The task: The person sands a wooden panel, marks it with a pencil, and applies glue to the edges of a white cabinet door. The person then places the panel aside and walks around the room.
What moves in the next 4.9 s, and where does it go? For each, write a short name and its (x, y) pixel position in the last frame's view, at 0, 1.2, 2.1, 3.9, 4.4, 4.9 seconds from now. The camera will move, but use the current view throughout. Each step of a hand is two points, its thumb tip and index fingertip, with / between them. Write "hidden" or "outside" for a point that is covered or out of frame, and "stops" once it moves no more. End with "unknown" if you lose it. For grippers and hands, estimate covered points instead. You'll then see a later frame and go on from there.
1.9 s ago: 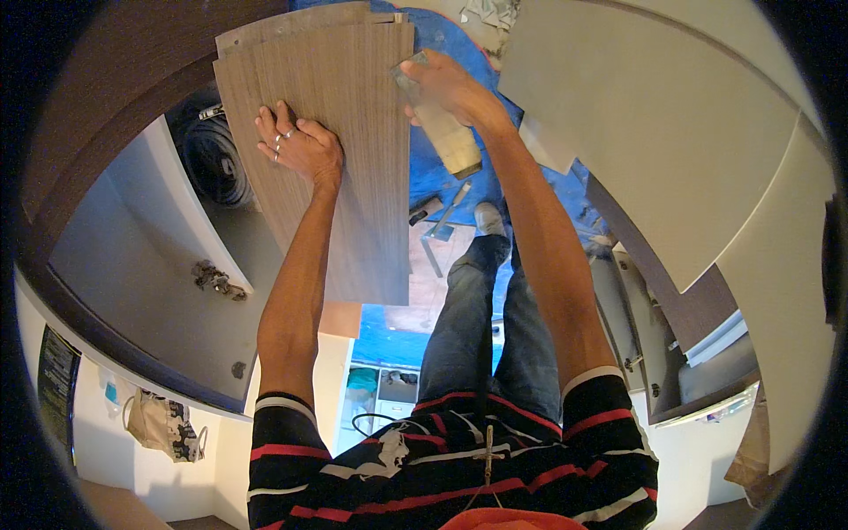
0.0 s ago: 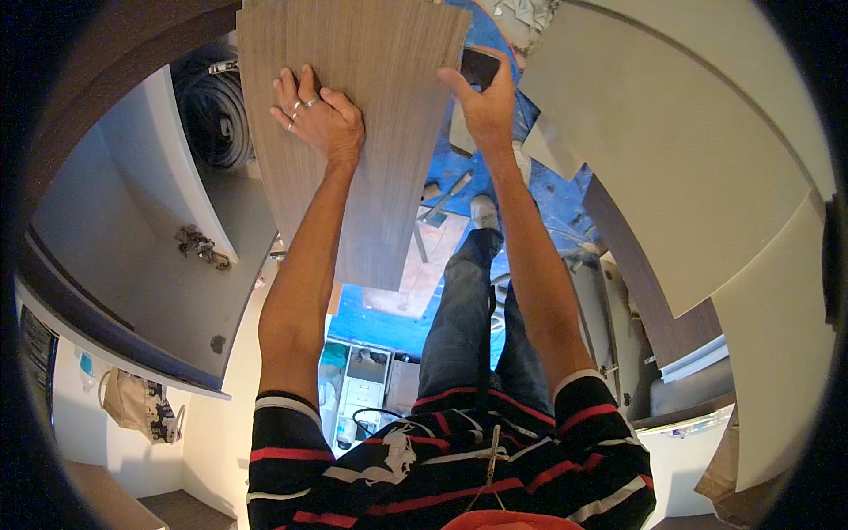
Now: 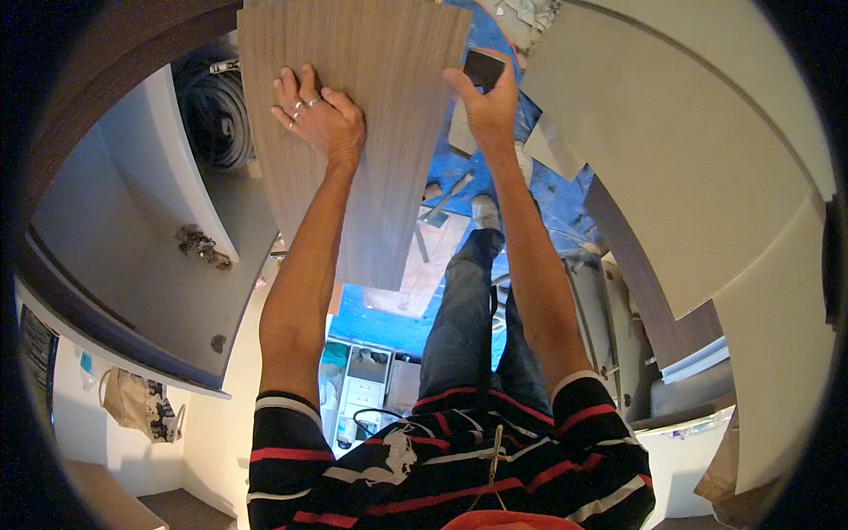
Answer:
wooden sanding block with dark sandpaper: (473, 101) (465, 146) (490, 112) (475, 165) (448, 158) (451, 156)
metal file with wooden handle: (448, 196) (448, 196) (448, 196) (448, 196) (448, 196) (483, 170)
right hand: (447, 71)/(474, 55) (441, 87)/(443, 90) (466, 70)/(476, 69) (451, 147)/(458, 142) (430, 151)/(430, 141) (471, 177)/(465, 174)

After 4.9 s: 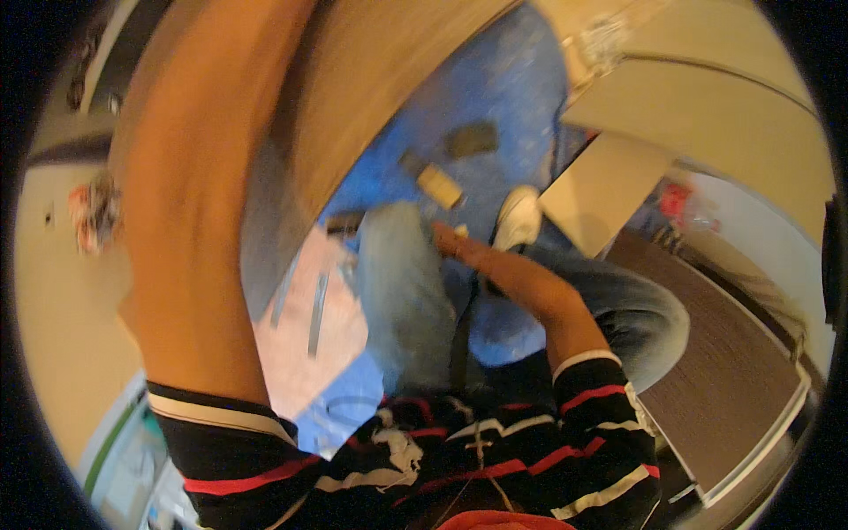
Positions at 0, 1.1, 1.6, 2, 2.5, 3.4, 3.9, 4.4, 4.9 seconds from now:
metal file with wooden handle: (458, 233) (632, 18) outside hidden hidden outside outside outside outside
right hand: (425, 252)/(419, 246) (587, 80)/(595, 49) (625, 24)/outside outside outside outside outside outside outside

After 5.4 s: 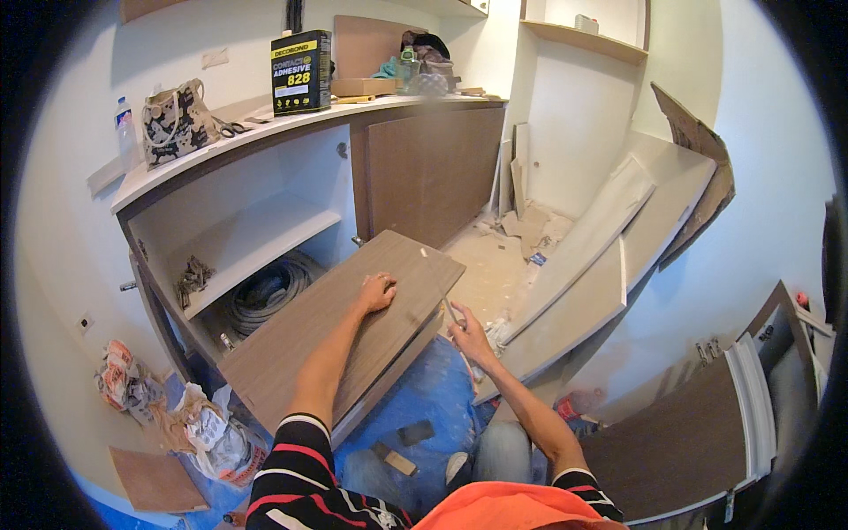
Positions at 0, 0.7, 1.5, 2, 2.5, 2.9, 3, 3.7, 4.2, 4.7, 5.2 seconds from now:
metal file with wooden handle: (447, 302) (380, 311) (361, 329) (359, 329) (355, 331) (350, 333) (347, 322) (352, 329) stops
left hand: (393, 286)/(394, 280) (380, 289)/(391, 297) (357, 305)/(366, 309) (355, 306)/(364, 310) (351, 306)/(359, 311) (348, 311)/(354, 318) stops
right hand: (450, 325)/(453, 303) (374, 329)/(379, 300) (482, 440)/(474, 445) (523, 391)/(519, 383) unknown

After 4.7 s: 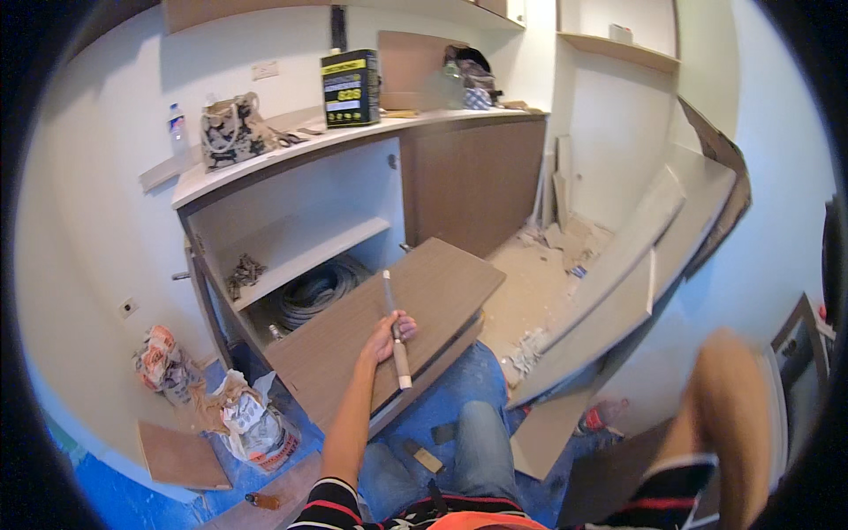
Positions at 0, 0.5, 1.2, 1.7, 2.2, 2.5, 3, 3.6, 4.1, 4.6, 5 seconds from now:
metal file with wooden handle: (396, 330) (393, 331) (392, 330) (393, 332) (396, 331) (395, 332) (395, 332) (394, 329) (474, 330) (473, 355) (494, 297)
left hand: (394, 310)/(402, 314) (389, 309)/(397, 313) (391, 312)/(398, 316) (392, 312)/(401, 315) (395, 310)/(404, 314) (394, 312)/(402, 315) (392, 311)/(401, 314) (393, 307)/(401, 311) (471, 317)/(475, 319) (410, 319)/(407, 307) (412, 321)/(409, 307)

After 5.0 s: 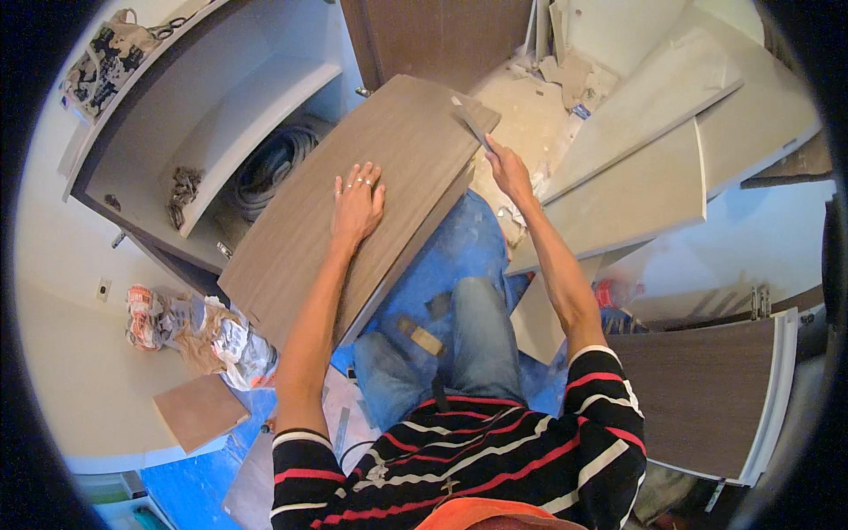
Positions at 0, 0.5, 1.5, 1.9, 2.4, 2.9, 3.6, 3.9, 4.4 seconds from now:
metal file with wooden handle: (488, 146) (490, 137) (508, 121) (492, 137) (493, 145) (497, 128) (502, 157) (498, 265) (462, 278)
right hand: (488, 158)/(489, 139) (493, 153)/(495, 136) (501, 128)/(507, 115) (483, 136)/(493, 124) (494, 161)/(494, 143) (492, 139)/(499, 123) (494, 158)/(505, 143) (493, 262)/(500, 245) (487, 204)/(485, 208)

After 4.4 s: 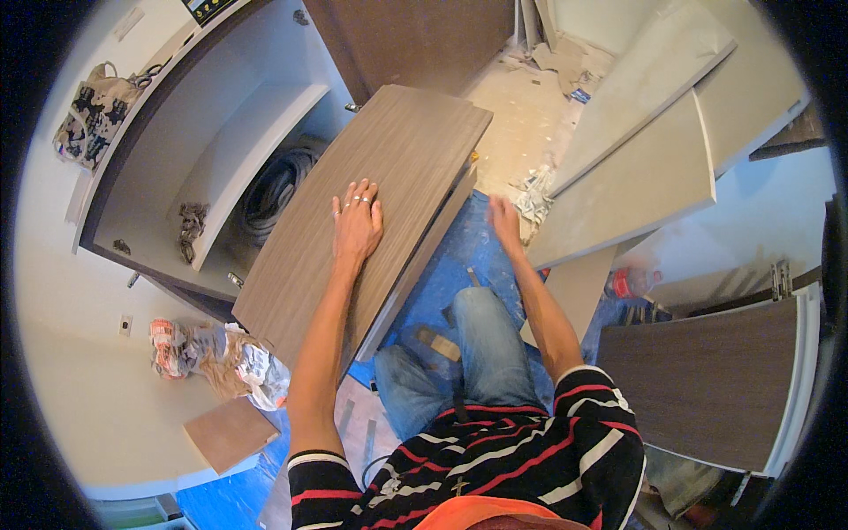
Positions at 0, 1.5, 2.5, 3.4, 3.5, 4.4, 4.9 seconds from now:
left hand: (375, 204)/(372, 186) (378, 203)/(375, 185) (433, 197)/(425, 181) (397, 282)/(378, 257) (324, 300)/(304, 284) (301, 332)/(277, 318) (369, 340)/(336, 305)
right hand: (492, 204)/(491, 209) (473, 145)/(471, 159) (498, 267)/(497, 245) (534, 253)/(533, 219) (504, 266)/(507, 231) (472, 271)/(482, 242) (484, 299)/(486, 283)

